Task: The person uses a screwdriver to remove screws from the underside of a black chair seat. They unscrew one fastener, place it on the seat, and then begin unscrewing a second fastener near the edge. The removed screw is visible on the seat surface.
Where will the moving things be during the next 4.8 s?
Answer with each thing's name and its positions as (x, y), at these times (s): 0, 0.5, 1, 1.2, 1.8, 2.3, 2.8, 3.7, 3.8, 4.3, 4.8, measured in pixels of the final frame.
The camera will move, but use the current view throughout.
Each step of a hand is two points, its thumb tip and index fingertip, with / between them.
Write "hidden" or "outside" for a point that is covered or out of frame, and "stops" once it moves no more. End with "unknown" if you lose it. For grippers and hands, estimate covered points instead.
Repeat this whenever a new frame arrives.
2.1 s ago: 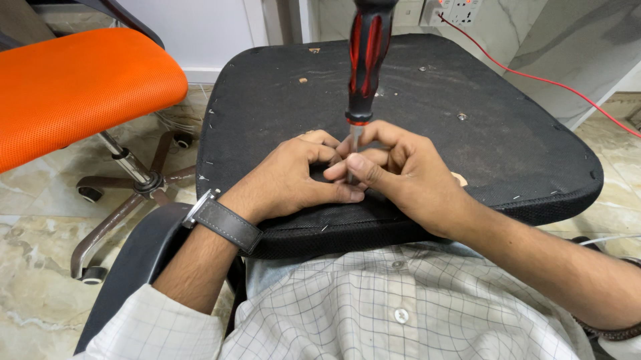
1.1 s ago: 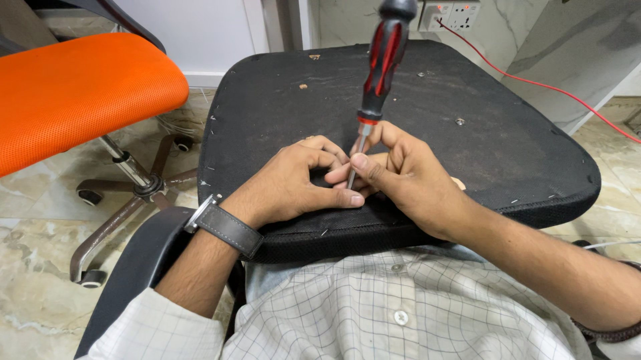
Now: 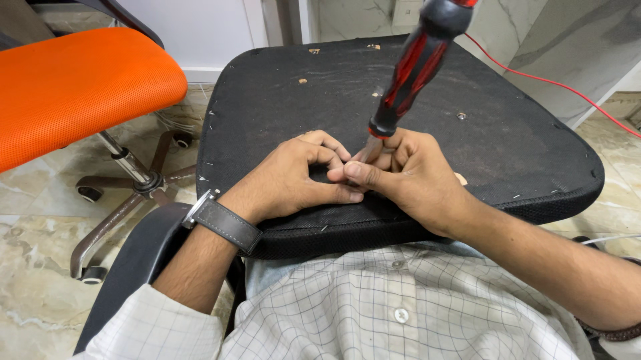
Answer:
red and black screwdriver: (389, 114) (361, 107) (365, 103) (362, 100) (360, 106) (365, 116) (349, 115) (372, 98) (377, 101) (360, 97) (372, 100)
left hand: (357, 199)/(333, 190) (358, 200)/(342, 186) (359, 200)/(332, 187) (358, 200)/(342, 185) (359, 200)/(348, 184) (359, 199)/(338, 188) (359, 200)/(335, 186) (358, 200)/(331, 190) (357, 199)/(333, 189) (359, 200)/(349, 183) (359, 199)/(337, 192)
right hand: (351, 168)/(354, 169) (350, 164)/(337, 170) (352, 161)/(340, 170) (353, 158)/(343, 162) (351, 162)/(334, 166) (346, 172)/(353, 181) (345, 173)/(350, 171) (352, 158)/(351, 156) (353, 159)/(356, 160) (354, 158)/(338, 160) (354, 159)/(357, 167)

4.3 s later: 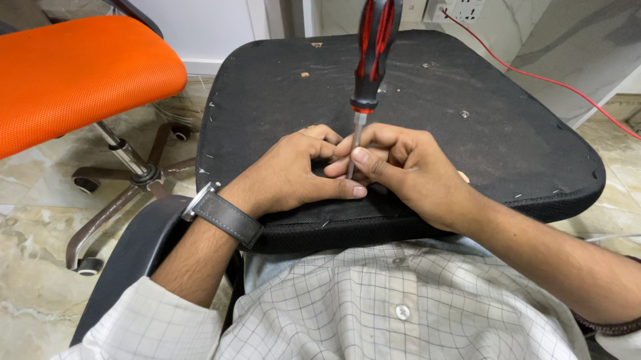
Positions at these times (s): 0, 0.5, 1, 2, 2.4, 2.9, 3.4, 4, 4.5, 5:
red and black screwdriver: (366, 90) (378, 94) (364, 95) (386, 98) (372, 90) (395, 98) (377, 95) (397, 91) (405, 90) (400, 93)
left hand: (361, 195)/(351, 178) (361, 195)/(338, 186) (361, 195)/(333, 187) (361, 194)/(337, 184) (362, 194)/(351, 179) (361, 196)/(343, 184) (362, 195)/(346, 179) (361, 198)/(343, 183) (351, 198)/(346, 186) (355, 198)/(340, 183)
right hand: (358, 152)/(341, 154) (357, 154)/(360, 162) (353, 159)/(356, 162) (361, 154)/(350, 158) (362, 145)/(339, 160) (362, 149)/(358, 158) (362, 146)/(337, 162) (369, 142)/(361, 146) (369, 142)/(361, 141) (365, 148)/(362, 146)

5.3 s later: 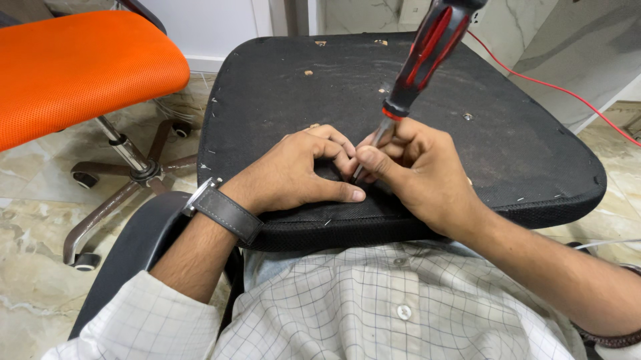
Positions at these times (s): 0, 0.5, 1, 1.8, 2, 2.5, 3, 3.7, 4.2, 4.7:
red and black screwdriver: (402, 96) (369, 91) (375, 98) (380, 93) (365, 95) (379, 92) (398, 92) (392, 97) (374, 100) (375, 108)
right hand: (364, 152)/(363, 153) (358, 150)/(346, 156) (355, 156)/(356, 159) (361, 149)/(344, 155) (357, 154)/(352, 154) (359, 151)/(345, 161) (360, 152)/(362, 149) (360, 145)/(349, 156) (353, 160)/(351, 146) (355, 159)/(346, 167)

